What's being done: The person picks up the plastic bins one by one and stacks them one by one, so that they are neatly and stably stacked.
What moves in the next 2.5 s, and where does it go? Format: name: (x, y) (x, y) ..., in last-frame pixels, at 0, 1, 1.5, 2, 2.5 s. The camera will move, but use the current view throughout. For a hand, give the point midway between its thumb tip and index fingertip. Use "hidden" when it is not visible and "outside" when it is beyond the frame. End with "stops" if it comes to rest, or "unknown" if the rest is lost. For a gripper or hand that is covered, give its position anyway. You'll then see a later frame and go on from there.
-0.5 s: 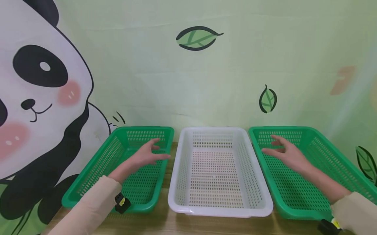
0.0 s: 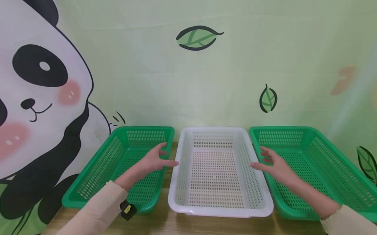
left hand: (171, 150) (178, 163) (177, 168) (173, 170) (173, 170)
right hand: (249, 152) (243, 161) (244, 165) (246, 168) (248, 170)

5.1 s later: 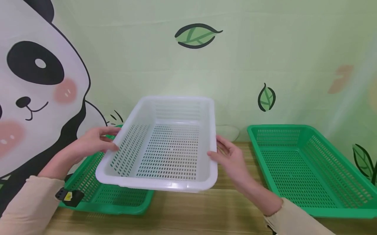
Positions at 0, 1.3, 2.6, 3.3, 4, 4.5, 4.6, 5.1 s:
white perforated plastic bin: (168, 145) (131, 145) (131, 158) (133, 164) (135, 166) (135, 167) (135, 167) (136, 170)
left hand: (125, 138) (89, 136) (90, 152) (96, 157) (97, 159) stops
right hand: (207, 141) (167, 145) (164, 156) (166, 158) (166, 159) (166, 161) (166, 162) (169, 163)

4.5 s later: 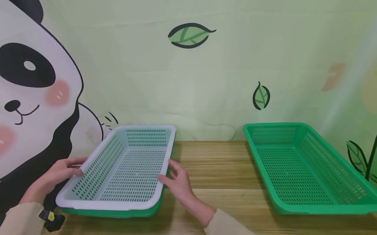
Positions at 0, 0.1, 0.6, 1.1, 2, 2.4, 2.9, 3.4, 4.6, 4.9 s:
white perforated plastic bin: (131, 169) (130, 169) (132, 172) (132, 172) (144, 170) (149, 170) (155, 169) (162, 167) (167, 167) (167, 167)
green perforated plastic bin: (127, 176) (127, 176) (127, 176) (132, 175) (144, 173) (149, 172) (154, 171) (162, 170) (167, 170) (167, 169)
left hand: (92, 163) (93, 163) (93, 163) (94, 163) (106, 162) (111, 161) (117, 161) (124, 160) (128, 160) (130, 152)
right hand: (162, 162) (162, 163) (165, 165) (164, 168) (177, 166) (183, 165) (189, 165) (196, 164) (201, 164) (206, 161)

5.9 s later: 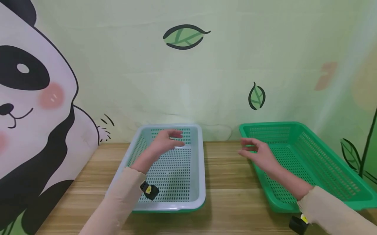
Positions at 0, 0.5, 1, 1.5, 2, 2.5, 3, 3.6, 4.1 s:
green perforated plastic bin: (289, 166) (289, 166) (289, 166) (289, 166) (289, 166) (289, 166) (290, 166) (288, 166) (282, 162)
left hand: (182, 137) (211, 136) (238, 141) (248, 153) (250, 159) (252, 164) (251, 164) (249, 164) (245, 160)
right hand: (233, 143) (252, 142) (267, 141) (299, 140) (322, 145) (330, 153) (328, 157) (326, 156) unknown

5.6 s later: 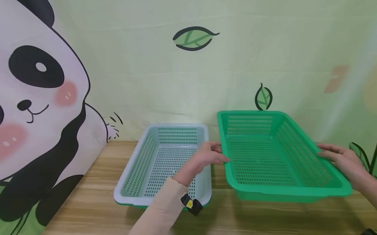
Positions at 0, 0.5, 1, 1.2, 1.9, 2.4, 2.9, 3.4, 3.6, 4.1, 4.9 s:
green perforated plastic bin: (265, 155) (249, 148) (233, 146) (226, 146) (203, 143) (187, 143) (174, 146) (170, 152) (170, 154) (170, 159) (172, 162)
left hand: (222, 149) (203, 140) (188, 135) (179, 137) (156, 136) (140, 136) (128, 139) (126, 145) (127, 147) (130, 152) (132, 156)

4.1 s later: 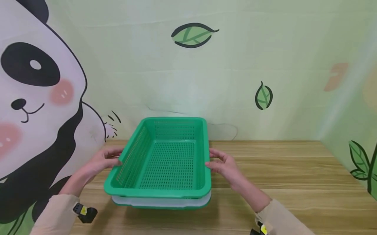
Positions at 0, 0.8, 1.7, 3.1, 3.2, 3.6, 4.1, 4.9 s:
green perforated plastic bin: (168, 159) (170, 162) (170, 164) (180, 164) (182, 164) (188, 164) (196, 165) hidden
left hand: (128, 152) (130, 156) (131, 157) (141, 158) (142, 158) (149, 158) (158, 158) unknown
right hand: (203, 154) (204, 157) (205, 160) (215, 161) (216, 161) (223, 161) (232, 161) unknown

